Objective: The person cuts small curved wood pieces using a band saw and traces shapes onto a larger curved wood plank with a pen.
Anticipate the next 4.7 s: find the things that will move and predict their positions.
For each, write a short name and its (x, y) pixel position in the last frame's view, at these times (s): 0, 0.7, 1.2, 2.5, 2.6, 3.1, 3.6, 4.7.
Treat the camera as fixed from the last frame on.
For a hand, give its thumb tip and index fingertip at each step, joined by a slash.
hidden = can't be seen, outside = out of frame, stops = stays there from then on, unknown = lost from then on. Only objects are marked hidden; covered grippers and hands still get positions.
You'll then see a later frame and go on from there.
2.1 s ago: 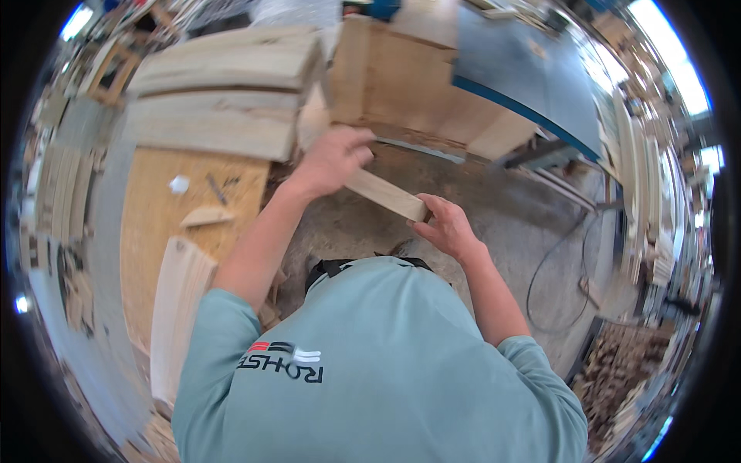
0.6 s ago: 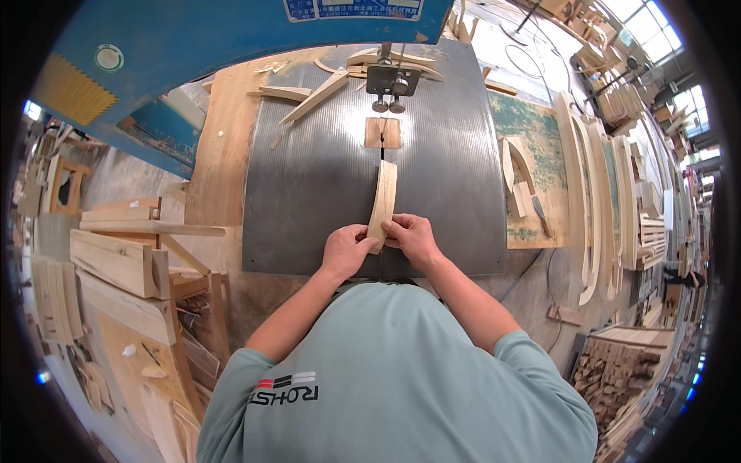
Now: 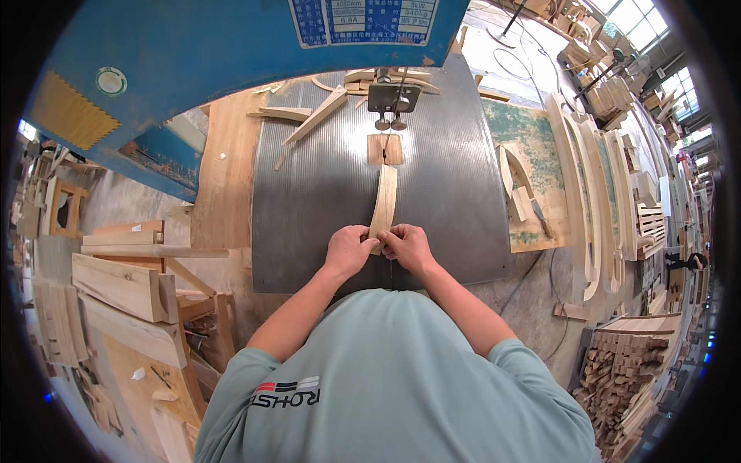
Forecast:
small curved wood piece: (384, 206) (383, 196) (382, 194) (383, 188) (382, 188) (383, 188) (383, 181) (382, 178)
left hand: (375, 239)/(371, 233) (371, 229)/(369, 224) (370, 226)/(369, 220) (368, 218)/(367, 214) (368, 218)/(367, 213) (368, 219)/(368, 214) (371, 210)/(370, 206) (368, 210)/(372, 201)
right hand: (381, 231)/(384, 239) (377, 222)/(380, 232) (376, 219)/(380, 230) (374, 212)/(377, 222) stops

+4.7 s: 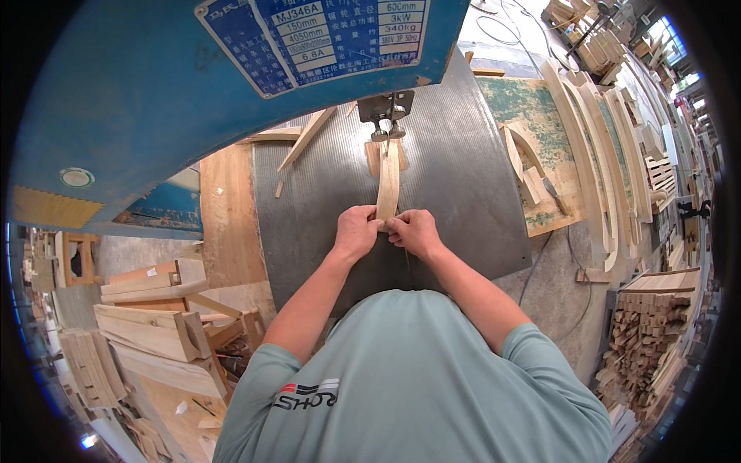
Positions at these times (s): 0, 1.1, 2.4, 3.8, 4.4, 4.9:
small curved wood piece: (388, 185) (385, 168) (380, 156) (379, 189) (384, 200) (385, 196)
left hand: (379, 221)/(381, 211) (377, 198)/(379, 189) (375, 177)/(371, 171) (369, 219)/(368, 193) (375, 231)/(373, 204) (376, 226)/(375, 199)
right hand: (389, 219)/(390, 226) (387, 198)/(389, 207) (390, 218)/(392, 221) (383, 228)/(383, 217) (389, 241)/(389, 229) (389, 237)/(390, 222)

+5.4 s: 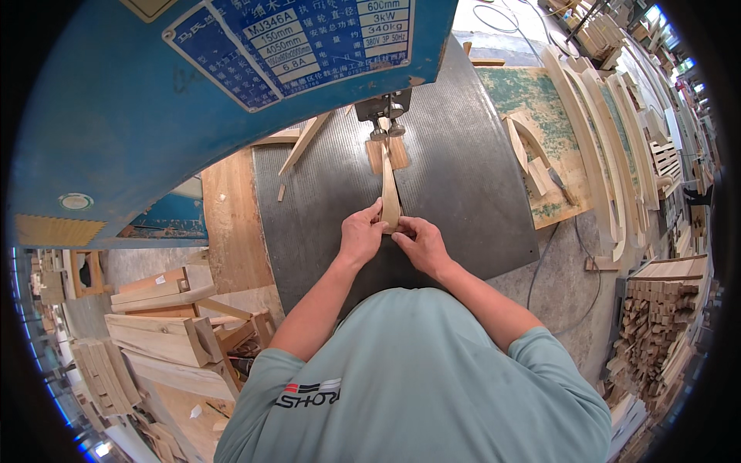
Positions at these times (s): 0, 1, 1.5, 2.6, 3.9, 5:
small curved wood piece: (390, 192) (390, 190) (387, 181) (387, 180) (385, 171) (381, 158)
left hand: (383, 224)/(380, 196) (384, 224)/(380, 198) (381, 213)/(377, 187) (383, 211)/(379, 185) (379, 197)/(374, 173) (376, 176)/(372, 151)
right hand: (396, 236)/(396, 220) (397, 234)/(398, 222) (393, 223)/(396, 213) (395, 222)/(400, 215) (388, 217)/(392, 200) (387, 233)/(391, 216)

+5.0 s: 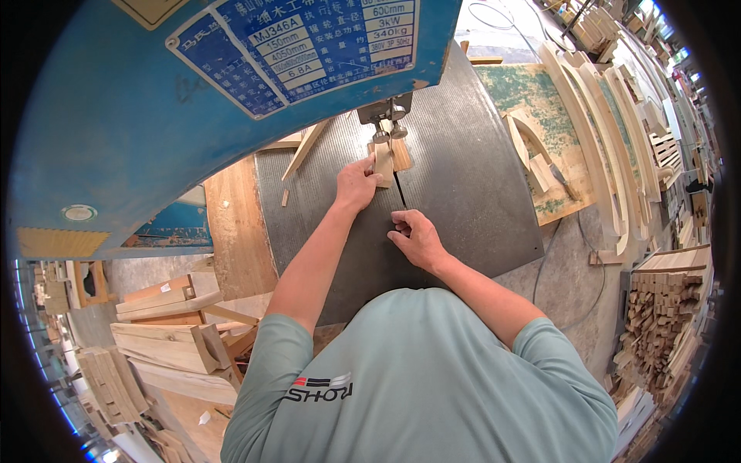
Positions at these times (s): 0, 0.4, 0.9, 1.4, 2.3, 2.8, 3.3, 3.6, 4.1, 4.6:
small curved wood piece: (383, 160) (381, 153) (382, 160) (372, 152) (328, 396) outside outside outside outside outside
left hand: (379, 178)/(374, 153) (376, 169)/(370, 145) (379, 178)/(373, 154) (367, 171)/(362, 151) (350, 420)/(329, 423) outside outside outside outside outside
right hand: (392, 234)/(395, 217) (392, 235)/(395, 217) (393, 237)/(395, 219) (394, 242)/(395, 226) (328, 397)/(328, 395) outside outside outside outside outside

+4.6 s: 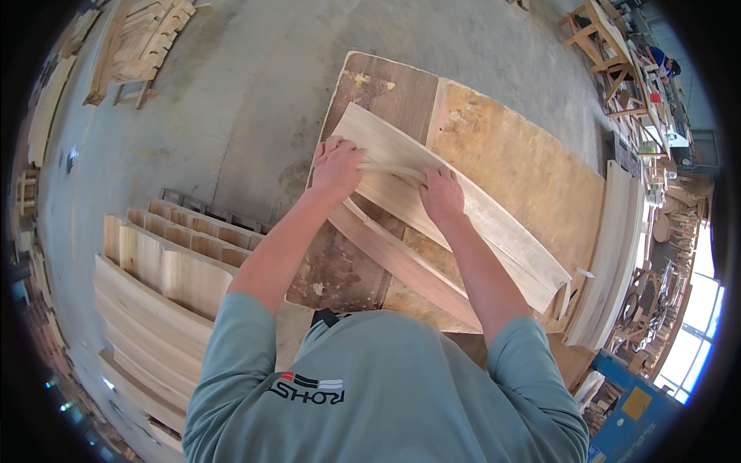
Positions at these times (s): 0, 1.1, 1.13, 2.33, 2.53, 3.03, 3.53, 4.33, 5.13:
small curved wood piece: (390, 169) (376, 148) (374, 146) (378, 151) (373, 152) (371, 155) (386, 143) (368, 176) (325, 149)
left hand: (359, 170)/(363, 156) (332, 181)/(319, 173) (333, 185)/(319, 177) (337, 155)/(336, 149) (335, 155)/(334, 148) (341, 135)/(340, 123) (369, 167)/(369, 156) (341, 154)/(351, 141) (328, 132)/(326, 130)
right hand: (425, 186)/(428, 175) (410, 166)/(412, 154) (409, 164)/(410, 153) (410, 174)/(414, 159) (402, 172)/(407, 157) (389, 185)/(398, 169) (359, 181)/(371, 177) (390, 201)/(397, 189) (385, 223)/(393, 212)

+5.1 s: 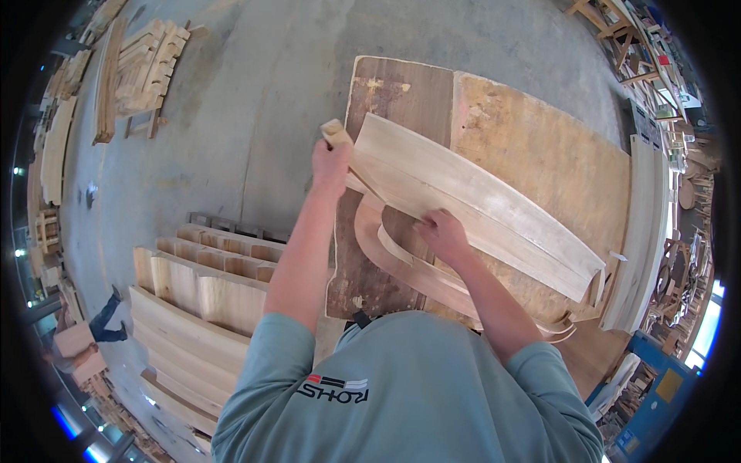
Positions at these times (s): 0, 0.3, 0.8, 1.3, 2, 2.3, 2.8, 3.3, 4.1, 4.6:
small curved wood piece: (348, 163) (322, 227) (353, 267) (354, 276) (350, 263) (342, 257) (334, 230) (320, 202) (316, 219) (334, 288)
long reddish curved plywood template: (431, 282) (436, 286) (442, 291) (463, 291) (468, 276) (488, 265) (519, 240) (504, 211) (510, 215) (480, 228)
left hand: (349, 146)/(347, 144) (340, 207)/(337, 203) (369, 239)/(363, 235) (376, 239)/(368, 222) (344, 233)/(339, 220) (345, 222)/(337, 205) (345, 195)/(336, 192) (339, 163)/(322, 161) (332, 182)/(330, 176) (325, 249)/(332, 250)
right hand: (418, 233)/(424, 220) (468, 315)/(481, 280) (487, 302)/(495, 299) (522, 291)/(535, 290) (496, 256)/(509, 258) (498, 254)/(513, 262) (521, 237)/(534, 236) (514, 231)/(533, 203) (527, 239)/(534, 222) (533, 258)/(541, 218)

